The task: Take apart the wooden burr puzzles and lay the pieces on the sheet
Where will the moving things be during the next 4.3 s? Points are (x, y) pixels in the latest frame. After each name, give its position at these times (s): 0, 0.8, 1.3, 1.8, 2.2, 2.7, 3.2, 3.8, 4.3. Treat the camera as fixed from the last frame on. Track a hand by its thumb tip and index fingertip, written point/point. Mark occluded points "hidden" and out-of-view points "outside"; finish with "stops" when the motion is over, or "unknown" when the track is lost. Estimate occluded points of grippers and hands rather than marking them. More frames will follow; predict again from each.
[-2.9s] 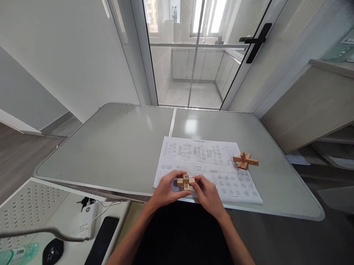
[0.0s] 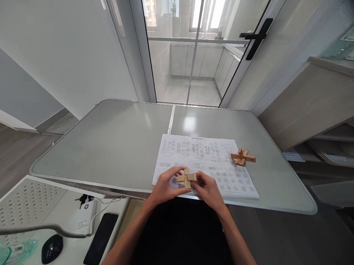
light wooden notched puzzle block: (187, 180) (184, 180) (182, 170) (164, 143) stops
light wooden notched puzzle block: (186, 177) (181, 177) (195, 167) (190, 170) (190, 170) (187, 170) (186, 165) (157, 151) (158, 149)
light wooden notched puzzle block: (186, 174) (188, 175) (202, 166) (195, 168) (196, 168) (193, 168) stops
left hand: (189, 191)/(187, 169) (190, 187)/(188, 170) (185, 177)/(183, 163) (168, 147)/(160, 138) (188, 173)/(188, 166) (191, 174)/(187, 175) (189, 169)/(185, 170) (160, 152)/(154, 148) (166, 157)/(159, 151)
right hand: (189, 180)/(191, 181) (189, 180)/(185, 171) (202, 170)/(198, 168) (197, 173)/(194, 172) (196, 173)/(193, 171) (193, 175)/(196, 164) (194, 175)/(197, 164) (193, 174)/(196, 166) (192, 175)/(194, 167)

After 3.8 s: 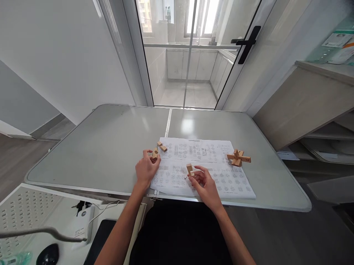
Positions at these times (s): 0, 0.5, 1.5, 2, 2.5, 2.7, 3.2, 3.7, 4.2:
light wooden notched puzzle block: (155, 155) (156, 152) (156, 152) (160, 148) stops
light wooden notched puzzle block: (190, 170) (189, 170) (150, 158) (156, 151) stops
brown notched wooden puzzle slat: (237, 160) (237, 160) (237, 160) (237, 160) (237, 160) (237, 160) (237, 159) (237, 155) (220, 157)
brown notched wooden puzzle slat: (240, 158) (240, 158) (240, 158) (240, 158) (240, 158) (240, 158) (239, 156) (238, 153) (221, 155)
brown slotted wooden puzzle slat: (237, 155) (237, 155) (237, 155) (237, 155) (237, 155) (237, 155) (237, 153) (235, 151) (220, 153)
left hand: (158, 156)/(153, 152) (164, 160)/(157, 155) (154, 162)/(149, 152) (161, 155)/(155, 145) (178, 170)/(179, 168) (178, 171)/(180, 172) (175, 171)/(176, 173) stops
right hand: (191, 177)/(194, 168) (190, 177)/(192, 169) (191, 177)/(190, 170) (191, 177)/(188, 174) (195, 173)/(192, 173) (226, 162)/(219, 165) (236, 163)/(241, 161) (239, 159)/(240, 154) (222, 162)/(222, 167)

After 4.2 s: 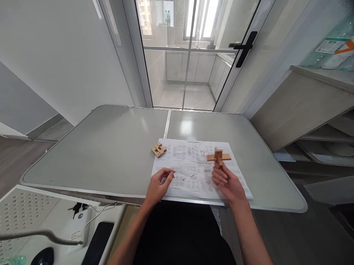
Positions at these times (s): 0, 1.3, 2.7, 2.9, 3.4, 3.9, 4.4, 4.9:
brown notched wooden puzzle slat: (218, 158) (180, 187) (178, 186) (176, 184) (178, 187) (180, 188) stops
brown notched wooden puzzle slat: (219, 157) (183, 186) (179, 181) (177, 179) (176, 185) (178, 186) stops
brown slotted wooden puzzle slat: (218, 155) (177, 185) (175, 180) (174, 177) (179, 183) (180, 186) (182, 187) (184, 187)
left hand: (173, 173)/(175, 174) (187, 205)/(180, 168) (184, 198)/(178, 171) (180, 196)/(176, 170) (183, 206)/(180, 172) (184, 209)/(182, 172) stops
right hand: (220, 163)/(221, 168) (186, 182)/(195, 194) (186, 182)/(185, 177) (181, 188)/(181, 180) (187, 191)/(182, 182) (189, 191)/(185, 184) stops

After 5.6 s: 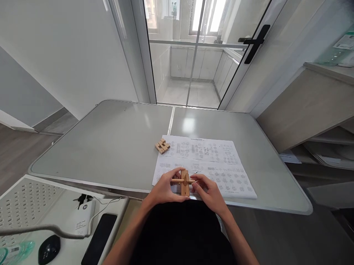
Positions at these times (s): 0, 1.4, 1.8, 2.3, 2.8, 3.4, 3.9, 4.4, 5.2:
brown notched wooden puzzle slat: (183, 181) (184, 181) (185, 180) (185, 181) (185, 182) (188, 183) (187, 183) (185, 180) (188, 176)
brown slotted wooden puzzle slat: (185, 180) (188, 179) (188, 179) (188, 181) (188, 180) (185, 183) (183, 183) (188, 178) (193, 173)
left hand: (189, 200)/(186, 170) (191, 199)/(189, 168) (191, 197)/(189, 168) (192, 203)/(190, 169) (193, 201)/(191, 171) (189, 191)/(190, 182) (187, 188)/(188, 182) (191, 198)/(186, 164) (195, 195)/(188, 167)
right hand: (193, 183)/(190, 179) (194, 183)/(190, 182) (194, 182)/(191, 181) (194, 183)/(193, 183) (195, 184)/(193, 183) (194, 186)/(191, 185) (194, 186)/(190, 184) (195, 182)/(195, 183) (199, 179)/(199, 181)

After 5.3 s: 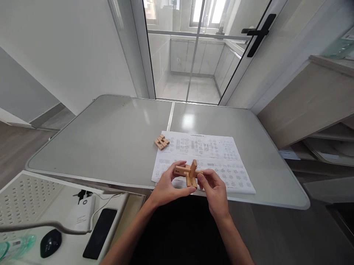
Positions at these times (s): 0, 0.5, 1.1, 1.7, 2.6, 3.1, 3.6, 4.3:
brown notched wooden puzzle slat: (190, 178) (180, 164) (178, 165) stops
brown notched wooden puzzle slat: (188, 172) (198, 159) (191, 163) (177, 171) (177, 176) (178, 179) stops
brown slotted wooden puzzle slat: (192, 169) (202, 160) (195, 164) (179, 171) (185, 182) (188, 188) stops
left hand: (194, 190)/(187, 163) (186, 175)/(177, 154) (183, 173)/(178, 155) (171, 166)/(174, 172) (171, 169)/(172, 178) (171, 169)/(173, 181) stops
right hand: (199, 174)/(199, 176) (209, 162)/(207, 166) (202, 166)/(201, 169) (189, 173)/(184, 166) (184, 183)/(186, 177) (186, 188)/(190, 182) (182, 191)/(187, 187) (183, 192)/(188, 187)

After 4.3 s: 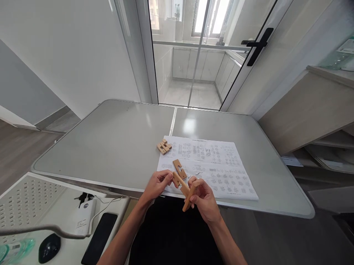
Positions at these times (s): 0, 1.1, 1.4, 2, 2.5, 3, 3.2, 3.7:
brown notched wooden puzzle slat: (179, 169) (179, 169) (179, 169) (183, 168) (183, 170) (165, 165) (162, 163) (167, 155)
brown notched wooden puzzle slat: (181, 183) (172, 172) (175, 172) (177, 171) (171, 171) (164, 170) (161, 168) (165, 159)
brown slotted wooden puzzle slat: (190, 195) (189, 170) (188, 168) (187, 166) (186, 170) (165, 162) (163, 160) (167, 153)
left hand: (175, 173)/(176, 185) (166, 163)/(165, 170) (169, 163)/(165, 168) (185, 173)/(182, 161) (187, 173)/(187, 166) (171, 167)/(168, 160) (169, 165)/(165, 158) (173, 157)/(169, 151)
right hand: (186, 197)/(192, 192) (188, 163)/(187, 163) (186, 163)/(186, 161) (195, 172)/(191, 167) (198, 173)/(193, 173) stops

